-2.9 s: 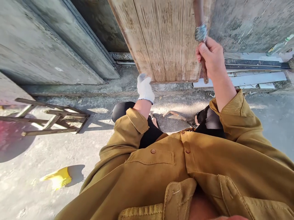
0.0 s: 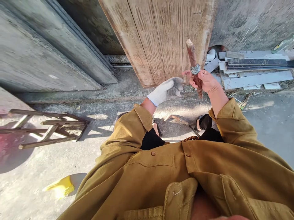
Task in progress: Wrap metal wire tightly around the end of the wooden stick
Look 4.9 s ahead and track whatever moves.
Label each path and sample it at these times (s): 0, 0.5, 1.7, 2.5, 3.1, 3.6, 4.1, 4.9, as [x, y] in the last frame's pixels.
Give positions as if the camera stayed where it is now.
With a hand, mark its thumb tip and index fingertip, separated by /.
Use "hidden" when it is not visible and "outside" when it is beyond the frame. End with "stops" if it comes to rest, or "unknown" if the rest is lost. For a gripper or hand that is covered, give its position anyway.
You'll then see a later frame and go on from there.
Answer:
wooden stick: [195, 68] [199, 61] [191, 64] [194, 64] [190, 81] [198, 64] [192, 102] [213, 53]
coiled metal wire: [196, 69] [199, 60] [191, 64] [194, 63] [191, 81] [197, 61] [194, 101] [214, 51]
left hand: [180, 79]/[181, 84] [181, 88]/[179, 84] [181, 82]/[182, 80] [185, 94]/[185, 93] [178, 90]/[181, 90] [182, 89]/[183, 90] [181, 95]/[181, 95] [181, 83]/[180, 86]
right hand: [194, 69]/[187, 79] [192, 60]/[185, 70] [186, 65]/[186, 73] [193, 64]/[192, 71] [192, 85]/[197, 86] [195, 62]/[196, 72] [188, 93]/[198, 91] [214, 51]/[201, 63]

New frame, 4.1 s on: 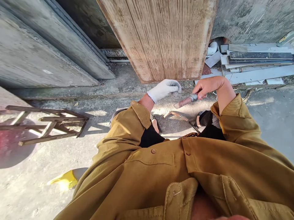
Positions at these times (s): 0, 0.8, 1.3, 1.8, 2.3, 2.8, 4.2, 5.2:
wooden stick: [192, 98] [216, 44] [210, 48] [197, 57] [213, 50] [199, 53] [186, 100] [202, 60]
coiled metal wire: [194, 97] [216, 42] [211, 46] [197, 54] [215, 44] [199, 49] [188, 99] [202, 63]
left hand: [181, 91]/[180, 91] [180, 78]/[180, 82] [164, 63]/[168, 69] [154, 61]/[153, 65] [156, 75]/[159, 72] [169, 77]/[170, 68] [180, 94]/[180, 95] [180, 85]/[181, 85]
right hand: [188, 88]/[198, 87] [217, 42]/[202, 56] [210, 44]/[202, 55] [195, 53]/[193, 63] [199, 47]/[189, 58] [197, 48]/[188, 58] [191, 102]/[195, 100] [206, 67]/[196, 71]

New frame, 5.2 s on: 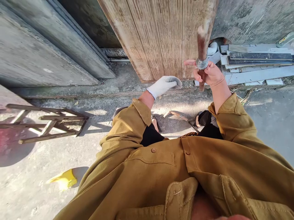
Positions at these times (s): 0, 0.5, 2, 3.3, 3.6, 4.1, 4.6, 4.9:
wooden stick: [202, 60] [199, 52] [195, 56] [197, 55] [196, 56] [191, 59] [191, 59] [196, 59]
coiled metal wire: [202, 63] [199, 54] [195, 55] [196, 51] [195, 51] [190, 54] [191, 55] [195, 53]
left hand: [179, 85]/[180, 85] [189, 80]/[188, 75] [181, 73]/[179, 73] [178, 80]/[174, 70] [181, 86]/[178, 84] [166, 60]/[173, 77] [174, 77]/[174, 68] [173, 83]/[171, 85]
right hand: [205, 67]/[196, 71] [196, 56]/[187, 62] [193, 55]/[185, 58] [194, 49]/[191, 59] [191, 51]/[186, 61] [192, 55]/[186, 63] [190, 52]/[185, 60] [192, 52]/[190, 63]

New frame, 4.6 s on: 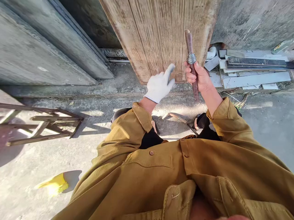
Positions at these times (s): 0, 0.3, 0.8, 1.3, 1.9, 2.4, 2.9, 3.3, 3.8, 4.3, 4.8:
wooden stick: [192, 63] [197, 63] [191, 67] [186, 70] [191, 73] [191, 102] [200, 68] [186, 81] [196, 74] [191, 80] [184, 93]
coiled metal wire: [192, 59] [196, 57] [189, 64] [184, 68] [191, 73] [193, 101] [200, 69] [186, 81] [196, 75] [191, 80] [186, 93]
left hand: [174, 80]/[174, 71] [173, 85]/[171, 87] [169, 82]/[168, 89] [187, 83]/[186, 73] [179, 92]/[180, 94] [182, 91]/[184, 93] [181, 89]/[184, 92] [181, 95]/[182, 95] [179, 89]/[182, 91] [181, 91]/[182, 94] [178, 89]/[180, 91]
right hand: [191, 56]/[186, 64] [193, 56]/[191, 66] [184, 64]/[191, 72] [181, 67]/[185, 78] [189, 76]/[190, 81] [195, 105]/[200, 105] [199, 67]/[200, 75] [187, 86]/[190, 89] [197, 75]/[201, 83] [192, 83]/[196, 86] [187, 96]/[193, 99]

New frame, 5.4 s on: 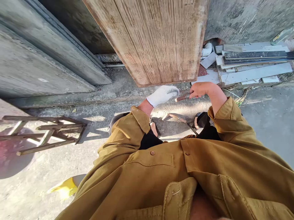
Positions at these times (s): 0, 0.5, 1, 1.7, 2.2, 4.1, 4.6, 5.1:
wooden stick: [187, 96] [192, 66] [181, 104] [189, 90] [187, 105] [186, 102] [188, 110] [185, 103]
coiled metal wire: [188, 95] [192, 66] [182, 104] [189, 91] [188, 103] [186, 99] stops
left hand: [176, 94]/[178, 96] [177, 92]/[179, 95] [174, 93]/[176, 95] [179, 108]/[180, 110] [177, 110]/[179, 114] [179, 109]/[179, 111] [181, 116]/[182, 118] [180, 110]/[180, 112]
right hand: [190, 98]/[196, 99] [188, 67]/[194, 73] [185, 106]/[191, 104] [188, 94]/[192, 98] [186, 112]/[194, 112] [184, 107]/[192, 108] [191, 111]/[196, 111] [185, 107]/[191, 110]

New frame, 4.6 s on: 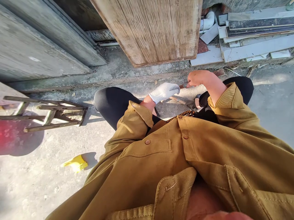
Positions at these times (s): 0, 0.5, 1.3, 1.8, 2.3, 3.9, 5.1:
wooden stick: [184, 86] [179, 72] [180, 94] [185, 71] [179, 84] [184, 61] [183, 86]
coiled metal wire: [181, 71] [180, 72] [181, 93] [186, 71] [181, 83] [185, 61] hidden
left hand: [177, 91]/[178, 94] [175, 83]/[175, 87] [174, 87]/[175, 89] [177, 87]/[178, 90] unknown
right hand: [188, 88]/[193, 86] [180, 77]/[185, 80] [187, 94]/[193, 94] [187, 75]/[192, 77] [184, 86]/[190, 87] [185, 67]/[190, 71] [187, 88]/[190, 86]

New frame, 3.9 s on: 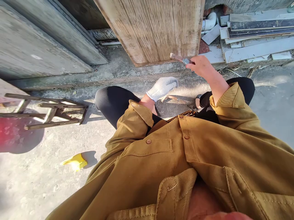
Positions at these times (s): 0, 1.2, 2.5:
wooden stick: [186, 61] [183, 86] [182, 70]
coiled metal wire: [186, 61] hidden [182, 70]
right hand: [186, 67]/[191, 71] [188, 88]/[191, 86] [182, 76]/[189, 78]

